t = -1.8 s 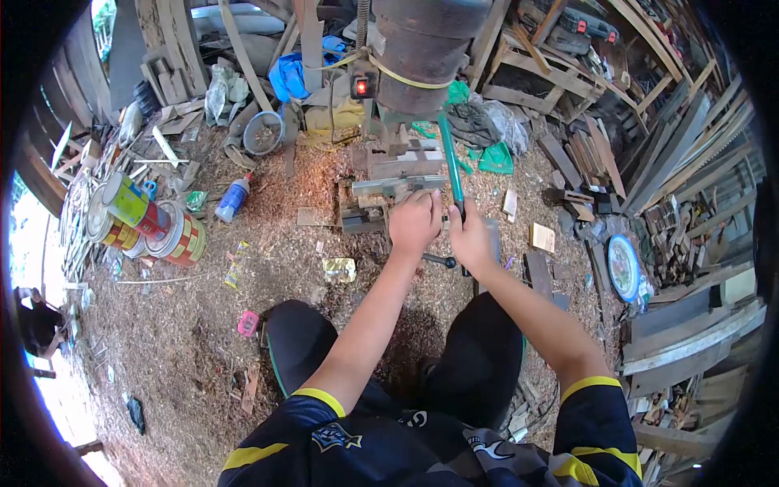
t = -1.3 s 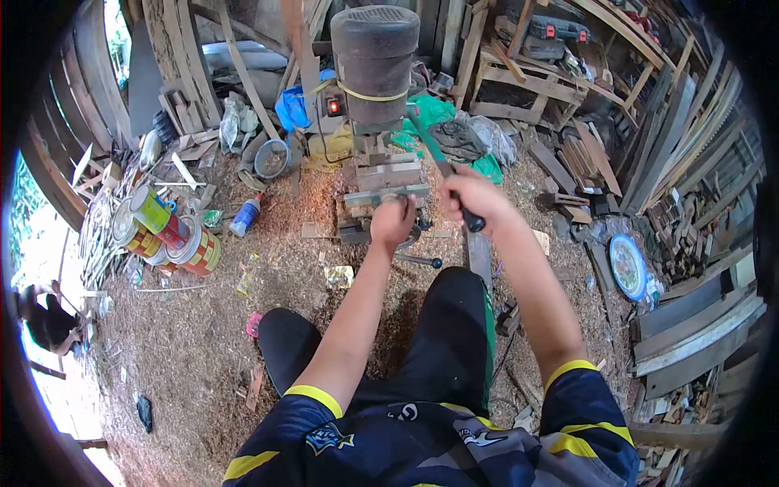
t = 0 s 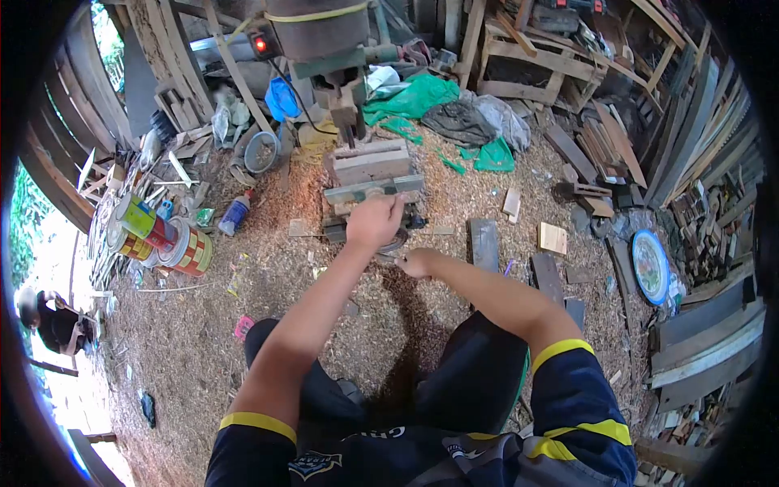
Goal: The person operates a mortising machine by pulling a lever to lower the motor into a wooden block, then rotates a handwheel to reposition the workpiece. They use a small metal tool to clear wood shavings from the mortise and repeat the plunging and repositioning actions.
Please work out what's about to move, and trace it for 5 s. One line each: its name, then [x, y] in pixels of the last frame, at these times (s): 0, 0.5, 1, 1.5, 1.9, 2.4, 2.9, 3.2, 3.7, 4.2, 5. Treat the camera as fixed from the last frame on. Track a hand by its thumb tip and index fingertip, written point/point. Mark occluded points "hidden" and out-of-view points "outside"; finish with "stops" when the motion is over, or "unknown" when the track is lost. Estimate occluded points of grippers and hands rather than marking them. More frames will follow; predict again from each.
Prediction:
left hand: [402, 199]/[393, 211] [406, 201]/[392, 214] [409, 205]/[396, 213] [410, 218]/[398, 216] [395, 221]/[398, 220] [394, 229]/[401, 226] [393, 229]/[400, 227] [393, 230]/[400, 227] [391, 230]/[400, 227] stops

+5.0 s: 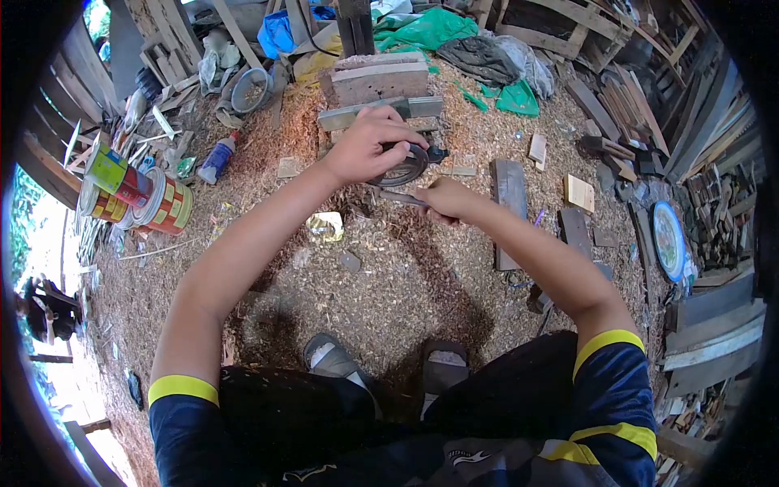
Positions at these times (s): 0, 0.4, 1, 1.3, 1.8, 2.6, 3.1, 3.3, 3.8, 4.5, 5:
left hand: [405, 149]/[421, 146] [405, 150]/[421, 145] [398, 150]/[422, 144] [398, 151]/[422, 144] [396, 152]/[421, 145] [395, 152]/[420, 145] [393, 151]/[419, 145] [394, 152]/[419, 145] [396, 150]/[419, 146] [391, 154]/[417, 145] [377, 133]/[390, 116]
right hand: [413, 193]/[424, 210] [444, 153]/[440, 149] [457, 152]/[470, 139] [456, 151]/[468, 137] [452, 152]/[468, 136] [445, 147]/[459, 130] [445, 147]/[459, 129] [446, 146]/[460, 131] [438, 146]/[450, 129] [447, 154]/[453, 131] [440, 156]/[445, 133]

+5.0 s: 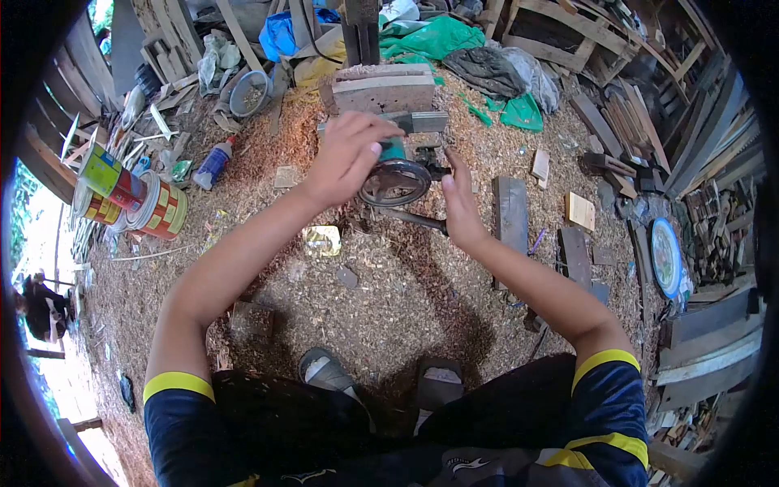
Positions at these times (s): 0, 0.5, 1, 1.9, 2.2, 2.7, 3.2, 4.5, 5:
metal crank handle with black knob: [414, 219] [414, 219] [414, 219] [414, 218] [418, 218] [431, 220] stops
round metal handwheel: [394, 184] [394, 184] [394, 184] [394, 184] [394, 184] [395, 184] [393, 181] hidden [393, 205]
left hand: [382, 154]/[396, 135] [355, 116]/[363, 86] [356, 105]/[366, 75] [341, 104]/[324, 68] [355, 135]/[348, 124] [446, 175]/[429, 160] [438, 153]/[425, 146] [441, 164]/[430, 155] [433, 168]/[420, 157]
right hand: [445, 177]/[451, 152] [445, 179]/[448, 156] [447, 177]/[448, 159] [447, 177]/[448, 161] [441, 179]/[448, 159] [492, 155]/[480, 155] [491, 50]/[474, 51] unknown

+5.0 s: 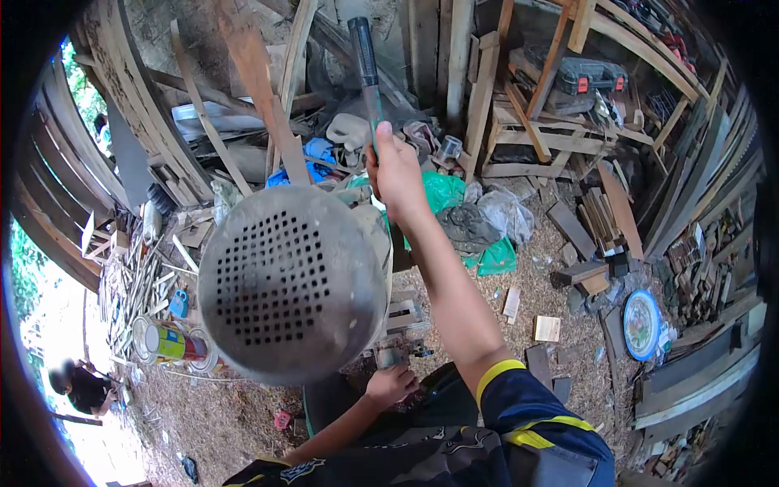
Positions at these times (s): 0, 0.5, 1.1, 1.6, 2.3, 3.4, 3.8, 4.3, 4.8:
green feed lever with black grip: [374, 119] [389, 224] [393, 267] [395, 307] [438, 405] [430, 421] [392, 348] [412, 224] hidden
round metal handwheel: [397, 385] [397, 376] [395, 372] [395, 371] [396, 369] [395, 366] [396, 363] [396, 369] [396, 373]
grey mortiser motor head with yellow band: [292, 286] [314, 314] [317, 322] [319, 376] [341, 439] [334, 357] [314, 404] [334, 246] [335, 220]
right hand: [385, 123]/[372, 167] [400, 98]/[371, 163] [412, 114]/[382, 177] [441, 152]/[398, 228] [513, 416]/[424, 364] [465, 447]/[434, 430] [507, 326]/[408, 217] [428, 191]/[386, 163] [405, 168]/[386, 155]

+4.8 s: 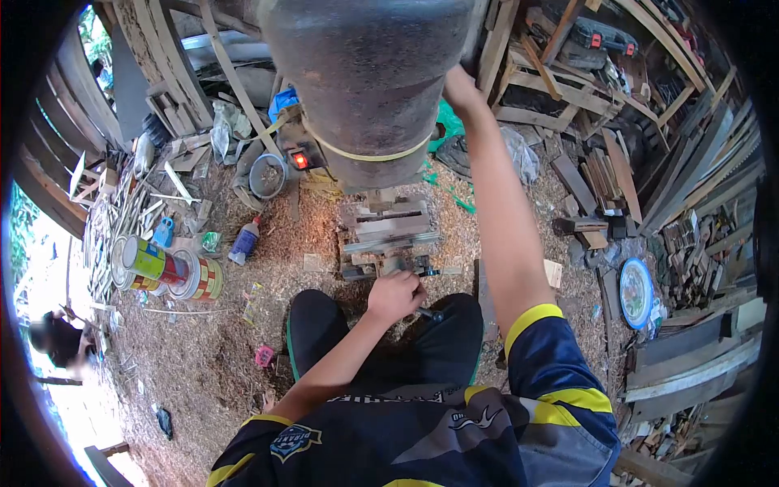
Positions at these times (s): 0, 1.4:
grey mortiser motor head with yellow band: [365, 85] [369, 103]
right hand: [443, 42]/[420, 42] [426, 284]/[422, 295]

